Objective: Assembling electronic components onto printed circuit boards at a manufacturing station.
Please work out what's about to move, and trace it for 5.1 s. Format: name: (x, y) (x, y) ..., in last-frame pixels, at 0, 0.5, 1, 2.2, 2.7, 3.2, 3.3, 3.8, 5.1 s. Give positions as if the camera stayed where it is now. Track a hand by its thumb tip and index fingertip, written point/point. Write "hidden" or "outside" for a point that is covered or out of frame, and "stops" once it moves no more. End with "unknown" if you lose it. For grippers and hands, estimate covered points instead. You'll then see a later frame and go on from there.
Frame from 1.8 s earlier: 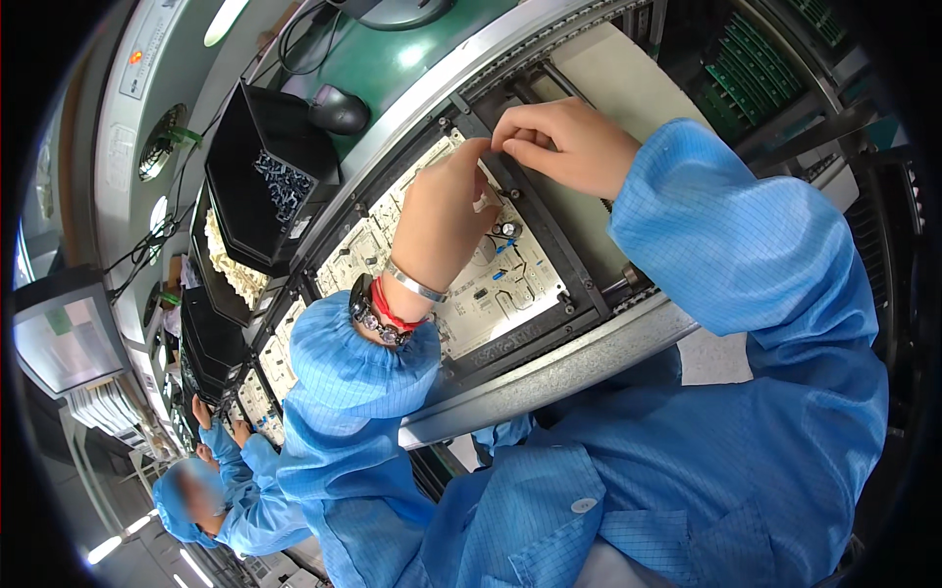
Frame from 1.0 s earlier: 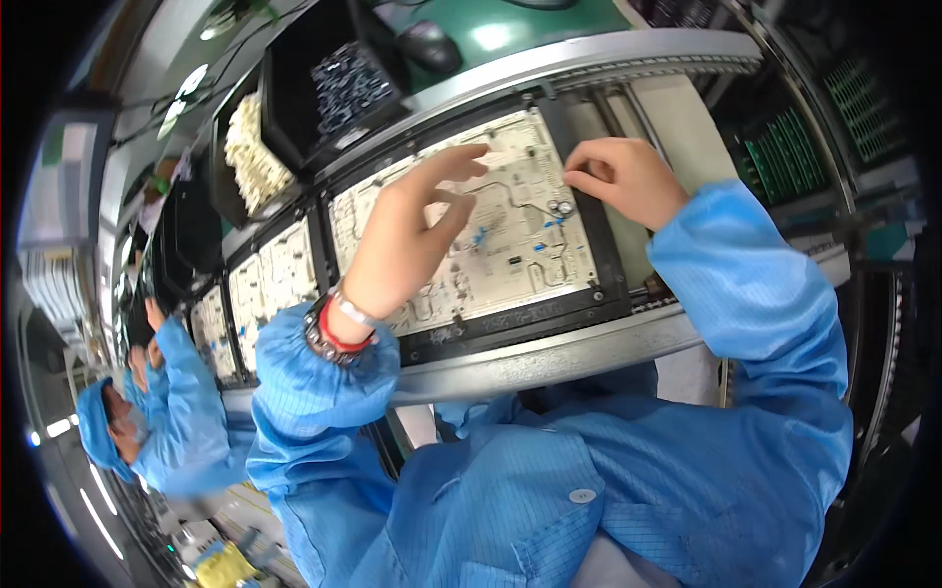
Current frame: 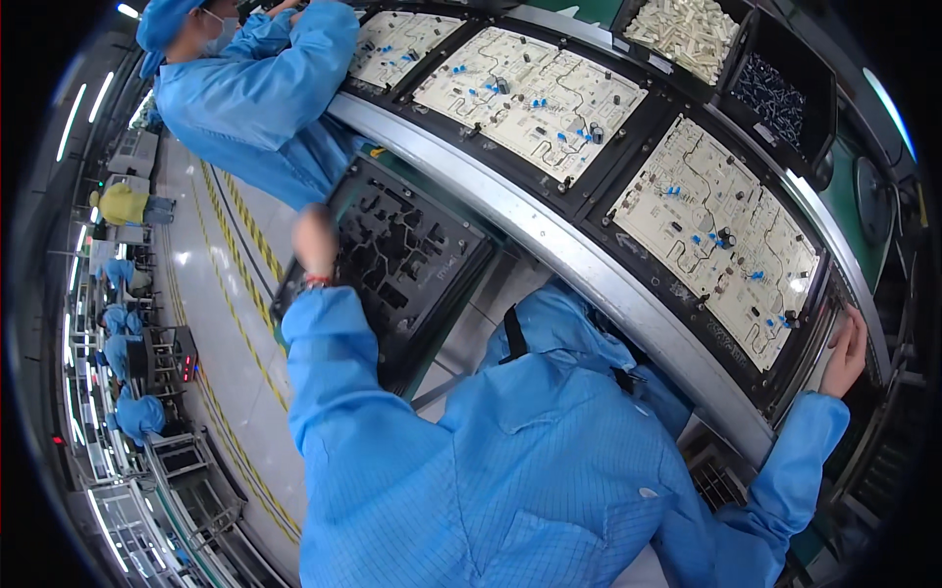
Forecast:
black PCB carrier pallet: (390, 262) (469, 292) (744, 310) (803, 401) (808, 397) (797, 373) stops
left hand: (324, 211)/(320, 205) (243, 265)/(221, 214) unknown
right hand: (849, 323)/(848, 309) (741, 368)/(785, 275) (825, 483)/(829, 459) (838, 475)/(833, 467) (837, 468)/(833, 460) unknown

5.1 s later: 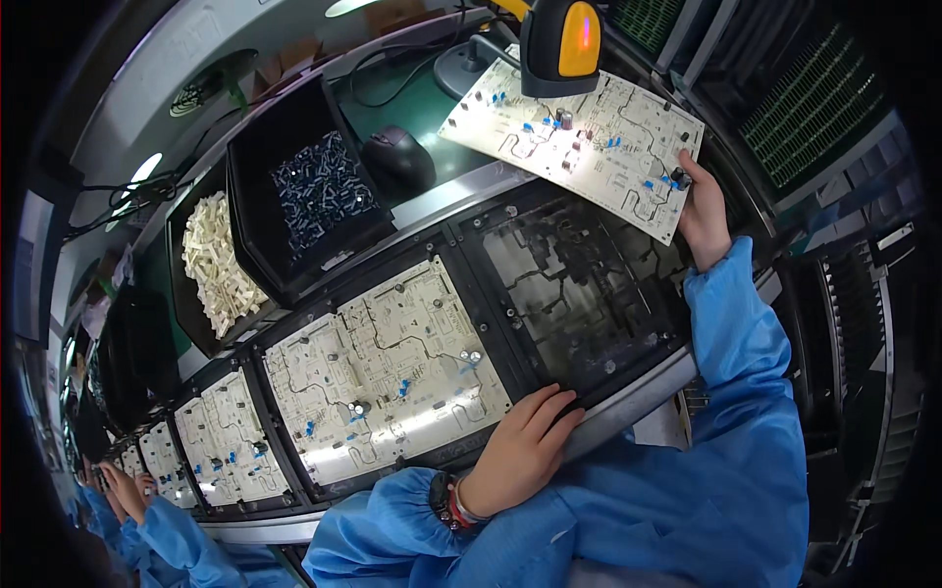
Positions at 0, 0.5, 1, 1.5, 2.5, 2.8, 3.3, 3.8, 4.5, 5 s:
white printed circuit board: (581, 140) (621, 174) (623, 256) (611, 263) (583, 269) (579, 273) (566, 282) stops
left hand: (557, 448)/(583, 410) (557, 443)/(583, 403) (560, 429)/(581, 391) (563, 409)/(563, 362) (556, 410)/(553, 358) (549, 411)/(548, 362) (543, 393)/(549, 364) (531, 397)/(540, 365) (461, 249)/(470, 226) (460, 248)/(464, 233)
right hand: (681, 149)/(658, 145) (722, 171)/(696, 169) (700, 189)/(680, 183) (686, 183)/(669, 174) (669, 345)/(649, 316) (664, 326)/(649, 311) (706, 270)/(693, 250) (705, 287)/(697, 275) (585, 182)/(563, 165) (546, 199)/(536, 185)

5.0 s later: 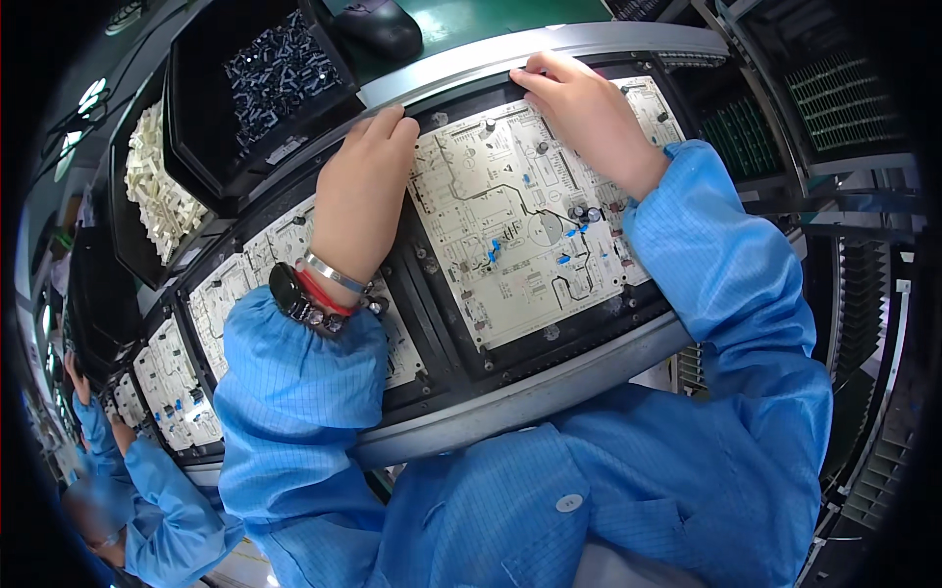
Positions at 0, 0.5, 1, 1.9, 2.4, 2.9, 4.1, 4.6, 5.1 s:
small white connector: hidden hidden hidden (198, 198) (162, 213) (374, 334) hidden hidden hidden
small black capacitor: hidden hidden hidden hidden (251, 81) (322, 113) hidden hidden hidden
left hand: (400, 154)/(406, 135) (390, 157)/(393, 140) (386, 158)/(392, 141) (214, 188)/(203, 187) (176, 218)/(165, 196) (381, 338)/(386, 299) (526, 227)/(530, 190) (532, 201)/(544, 153) (537, 194)/(549, 165)
right hand: (532, 96)/(519, 77) (641, 65)/(626, 43) (634, 67)/(642, 61) (276, 104)/(250, 99) (266, 82)/(264, 78) (350, 107)/(329, 107) (625, 147)/(604, 104) (689, 23)/outside outside

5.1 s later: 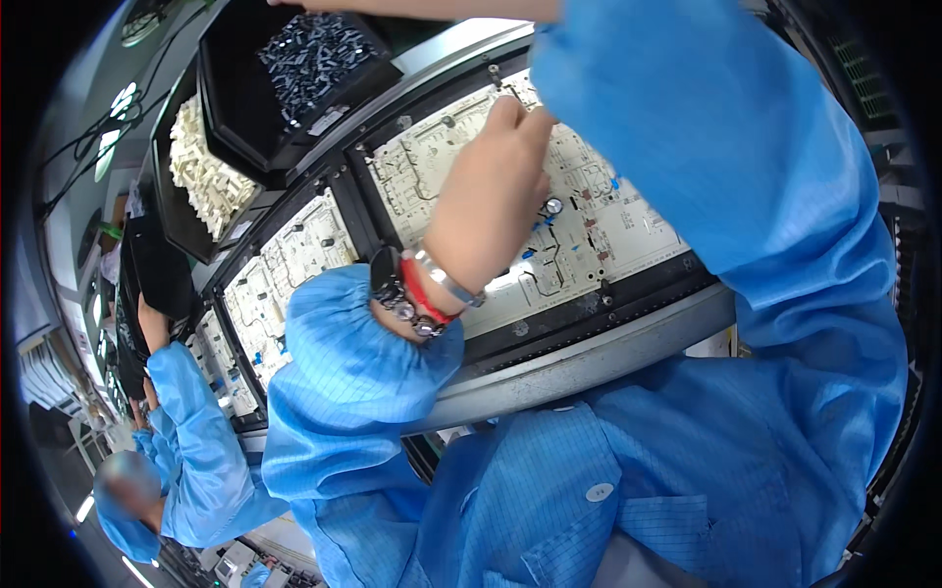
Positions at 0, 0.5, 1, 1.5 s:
small white connector: hidden hidden (232, 154) (214, 159)
small black capacitor: hidden hidden (294, 58) (607, 180)
left hand: (559, 166)/(570, 137) (538, 236)/(553, 209) (233, 142)/(231, 139) (202, 169)/(212, 147)
right hand: outside (341, 58)/(344, 59) (308, 46)/(311, 43) (614, 184)/(624, 173)

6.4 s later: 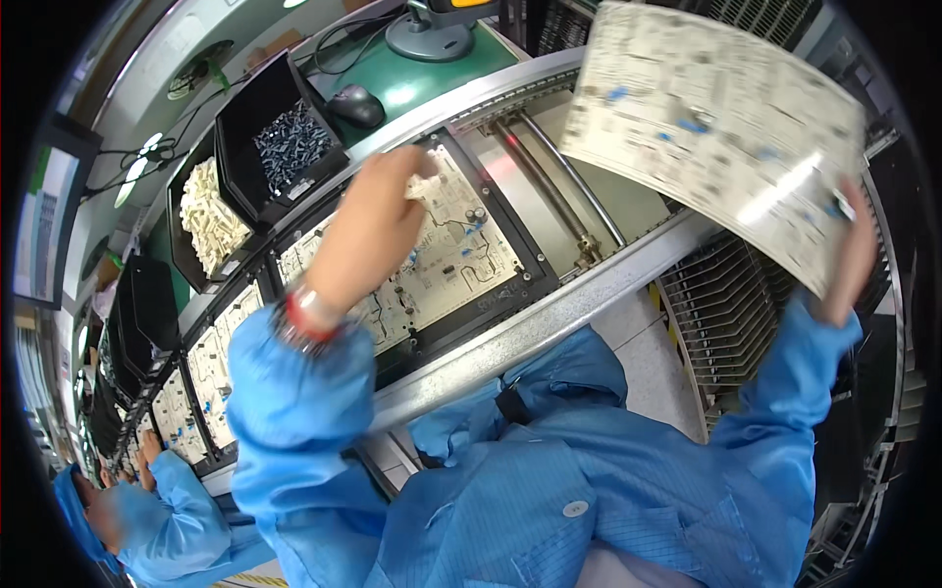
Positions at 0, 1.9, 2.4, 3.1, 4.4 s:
white printed circuit board: (714, 129) hidden (456, 399) (548, 331) (607, 205)
black PCB carrier pallet: hidden (304, 557) (279, 501) (476, 310) (558, 193)
left hand: (408, 203)/(429, 169) outside (227, 495)/(196, 486) (331, 189)/(313, 136) (475, 225)/(455, 211)

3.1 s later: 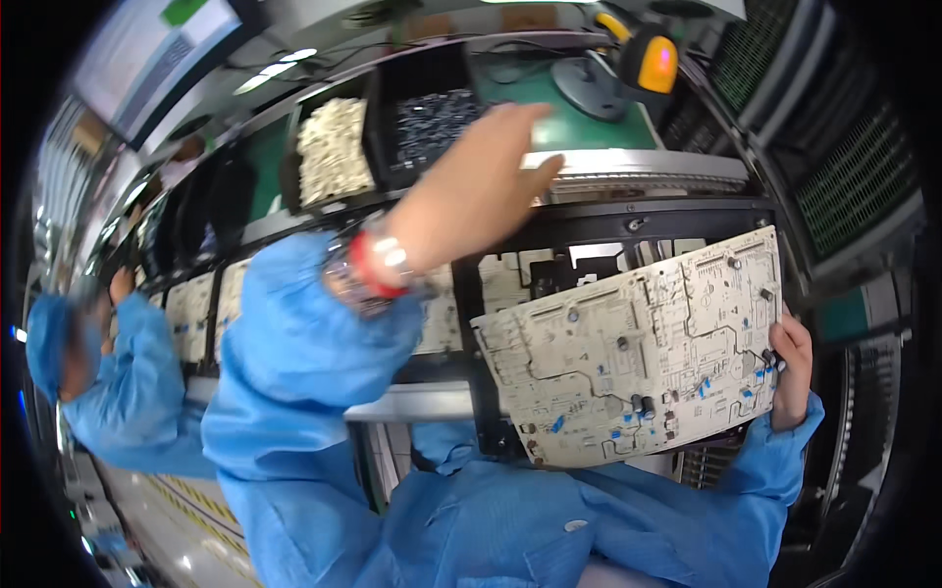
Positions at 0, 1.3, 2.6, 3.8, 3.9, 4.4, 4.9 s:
white printed circuit board: (645, 357) (689, 281) (667, 256) (667, 239) stops
black PCB carrier pallet: (618, 316) (673, 255) (670, 244) stops
left hand: (562, 173)/(556, 125) (613, 254)/(583, 238) (575, 294)/(595, 252) (596, 342)/(601, 297) (597, 336)/(604, 297) (578, 321)/(597, 293) (566, 227)/(588, 204)
right hand: (776, 326)/(759, 313) (756, 233)/(750, 230) (758, 223)/(751, 221) (690, 306)/(685, 295) (700, 296)/(692, 285) (746, 316)/(737, 286) (742, 237)/(732, 219)

